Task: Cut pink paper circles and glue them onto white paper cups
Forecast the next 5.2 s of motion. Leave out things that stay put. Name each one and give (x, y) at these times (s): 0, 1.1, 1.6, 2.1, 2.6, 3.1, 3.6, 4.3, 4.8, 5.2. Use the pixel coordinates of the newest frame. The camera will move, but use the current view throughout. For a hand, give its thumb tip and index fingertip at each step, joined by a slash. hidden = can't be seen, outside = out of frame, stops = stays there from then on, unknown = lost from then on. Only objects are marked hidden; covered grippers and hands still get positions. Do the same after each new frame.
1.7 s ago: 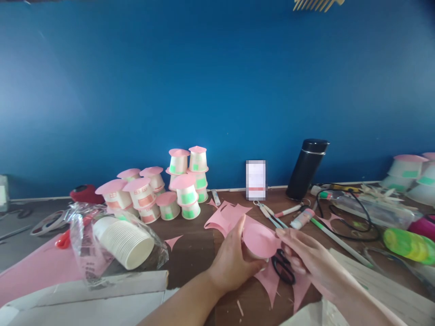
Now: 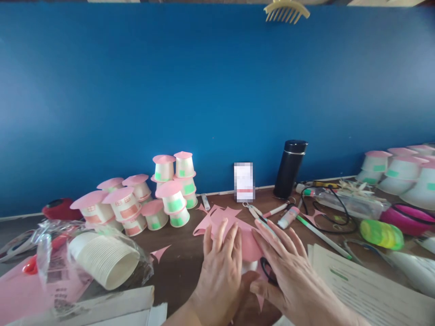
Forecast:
left hand: (256, 268)/(241, 230) (231, 270)/(237, 235) (241, 271)/(235, 238) (245, 266)/(235, 235) (240, 276)/(238, 241) (241, 264)/(234, 231) (242, 266)/(235, 232) (240, 270)/(237, 234) (237, 269)/(234, 237) (243, 274)/(239, 243)
right hand: (255, 275)/(252, 231) (259, 280)/(252, 236) (258, 280)/(253, 235) (243, 279)/(244, 226) (237, 278)/(235, 225) (254, 283)/(257, 223) (257, 282)/(257, 230) (257, 286)/(257, 232) (255, 288)/(253, 232) (258, 283)/(252, 234)

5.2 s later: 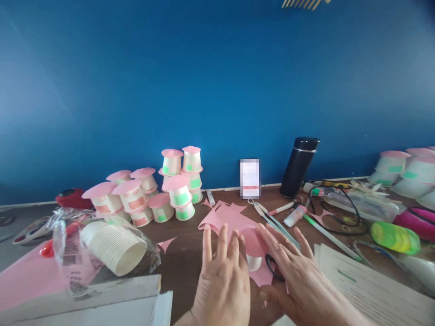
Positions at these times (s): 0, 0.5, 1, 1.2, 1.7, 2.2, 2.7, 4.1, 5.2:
left hand: (249, 268)/(245, 238) (253, 275)/(252, 250) (250, 271)/(254, 246) (249, 272)/(258, 246) (257, 279)/(261, 248) (259, 278)/(262, 246) (260, 282)/(249, 242) (247, 250)/(243, 223) (244, 256)/(245, 227)
right hand: (263, 278)/(258, 230) (264, 279)/(258, 231) (270, 288)/(257, 244) (269, 290)/(256, 243) (275, 282)/(262, 235) (273, 284)/(263, 234) (271, 282)/(264, 231) (253, 266)/(253, 219) (257, 265)/(263, 220)

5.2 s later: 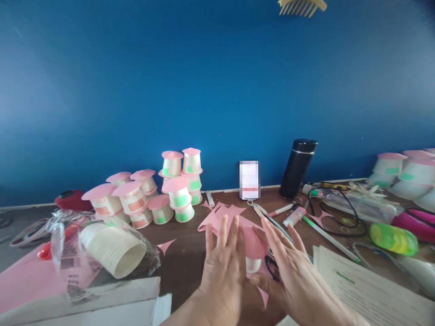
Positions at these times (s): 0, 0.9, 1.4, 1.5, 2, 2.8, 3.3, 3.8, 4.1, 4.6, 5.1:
white paper cup with pink paper roof: (254, 250) (252, 248) (252, 248) (254, 247) (250, 245) (249, 242) (250, 241) (251, 241) (252, 245) stops
left hand: (244, 258)/(244, 229) (243, 261)/(241, 238) (246, 261)/(244, 239) (250, 267)/(249, 237) (246, 284)/(251, 262) (253, 279)/(252, 256) (246, 277)/(257, 252) (248, 272)/(249, 244) (244, 264)/(242, 237) (240, 250)/(241, 222) (242, 249)/(244, 227)
right hand: (257, 267)/(263, 222) (260, 285)/(262, 233) (265, 283)/(262, 233) (265, 285)/(264, 232) (270, 312)/(254, 256) outside/(251, 258) unknown

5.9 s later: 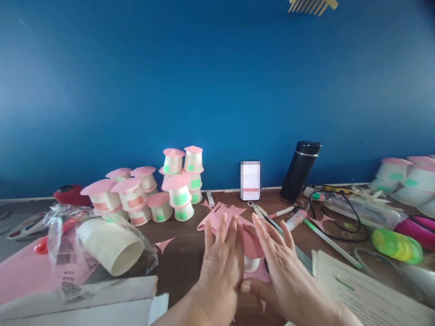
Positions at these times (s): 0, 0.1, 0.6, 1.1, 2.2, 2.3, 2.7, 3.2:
white paper cup with pink paper roof: (251, 249) (252, 248) (251, 249) (251, 249) (239, 229) (240, 227) (248, 236) (259, 232)
left hand: (246, 251)/(244, 225) (243, 249)/(242, 223) (242, 252)/(242, 230) (239, 255)/(242, 234) (246, 240)/(233, 218) (250, 240)/(234, 215) (260, 244)/(244, 227) (257, 237)/(257, 227)
right hand: (245, 278)/(255, 220) (248, 282)/(259, 223) (256, 285)/(267, 230) (254, 297)/(261, 234) (279, 244)/(281, 218) (269, 248)/(274, 222) (250, 256)/(249, 231) (269, 240)/(255, 227)

